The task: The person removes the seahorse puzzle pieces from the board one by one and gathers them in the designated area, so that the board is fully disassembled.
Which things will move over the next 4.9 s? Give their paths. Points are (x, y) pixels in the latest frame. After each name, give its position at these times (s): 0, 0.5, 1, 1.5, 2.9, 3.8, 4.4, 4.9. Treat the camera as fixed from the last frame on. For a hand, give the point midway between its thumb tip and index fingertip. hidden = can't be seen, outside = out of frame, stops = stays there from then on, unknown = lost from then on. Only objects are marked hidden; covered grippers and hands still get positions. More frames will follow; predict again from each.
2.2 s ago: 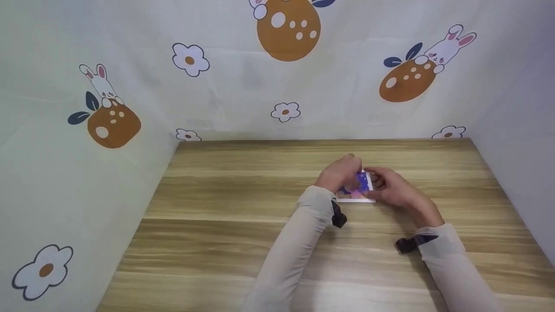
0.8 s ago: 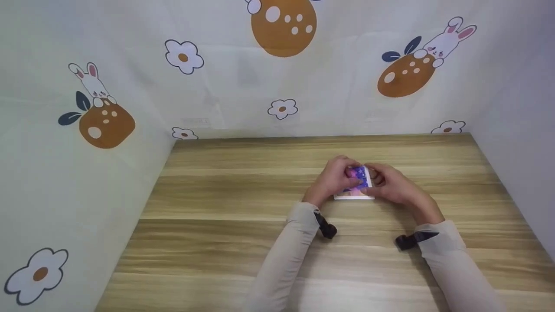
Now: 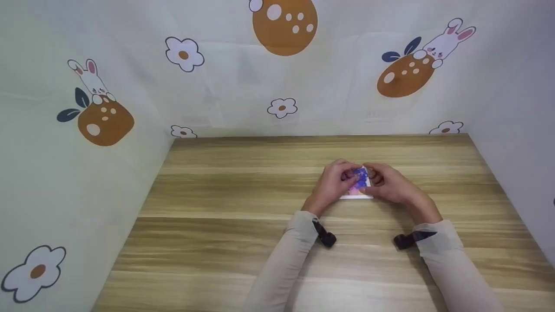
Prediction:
blue corner puzzle piece with white bubbles: (361, 172) (360, 173) (339, 174) (319, 173) stops
left hand: (356, 176) (355, 171) (333, 172) (311, 170) (321, 171) (340, 176) stops

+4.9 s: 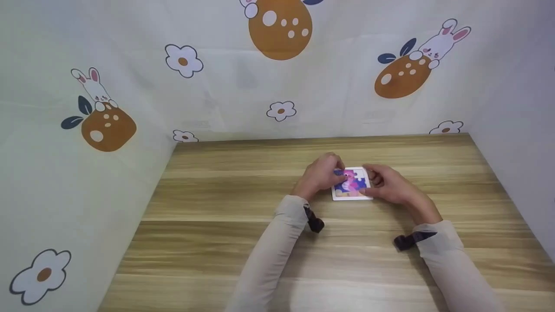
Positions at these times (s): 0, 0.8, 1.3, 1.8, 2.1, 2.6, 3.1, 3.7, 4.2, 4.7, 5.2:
pink seahorse head puzzle piece: (349, 173) (343, 171) (345, 171) (344, 171) (342, 169) (330, 166) (311, 171) (302, 175) (303, 176) hidden hidden
left hand: (342, 176) (338, 172) (340, 174) (339, 174) (337, 172) (325, 169) (305, 174) (299, 178) (298, 178) (311, 173) (326, 174)

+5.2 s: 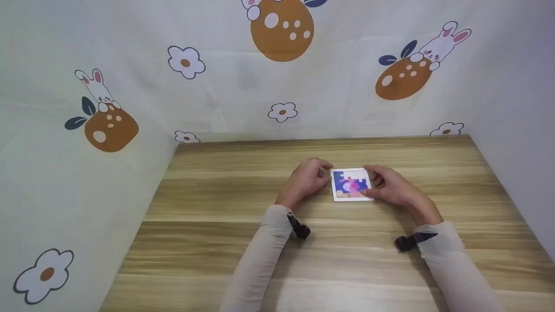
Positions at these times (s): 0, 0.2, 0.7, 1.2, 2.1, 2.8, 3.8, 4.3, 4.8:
blue and teal corner puzzle piece: (338, 175) (338, 175) (338, 175) (338, 175) (338, 175) (338, 174) (337, 173) (331, 167) (309, 166)
left hand: (327, 175) (330, 177) (333, 178) (334, 178) (335, 177) (335, 178) (336, 176) (327, 170) (305, 169)

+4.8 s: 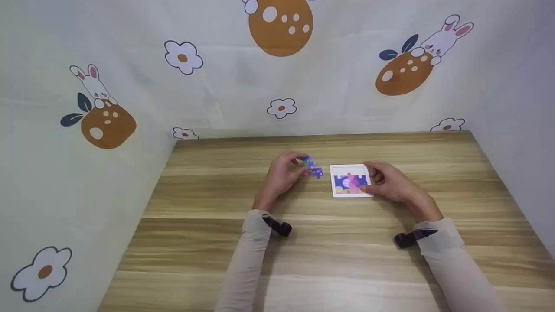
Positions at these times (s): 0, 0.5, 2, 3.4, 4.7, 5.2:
blue and teal corner puzzle piece: (309, 162) (290, 169) hidden (288, 174) stops
left hand: (304, 166) (286, 173) (309, 170) (353, 184) stops

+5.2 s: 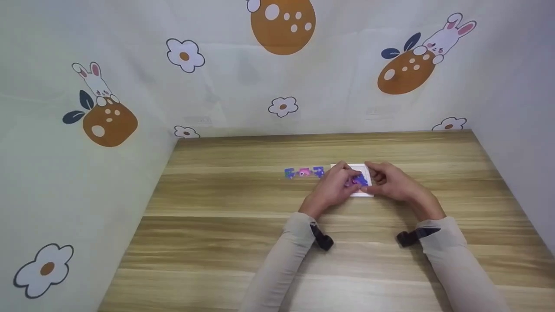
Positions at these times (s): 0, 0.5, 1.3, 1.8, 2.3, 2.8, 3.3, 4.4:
dark blue edge puzzle piece: (359, 179) (354, 171) (321, 183) (321, 182) (322, 183) hidden hidden hidden
left hand: (357, 182) (350, 174) (317, 187) (317, 186) (324, 187) (341, 188) (342, 185) (347, 180)

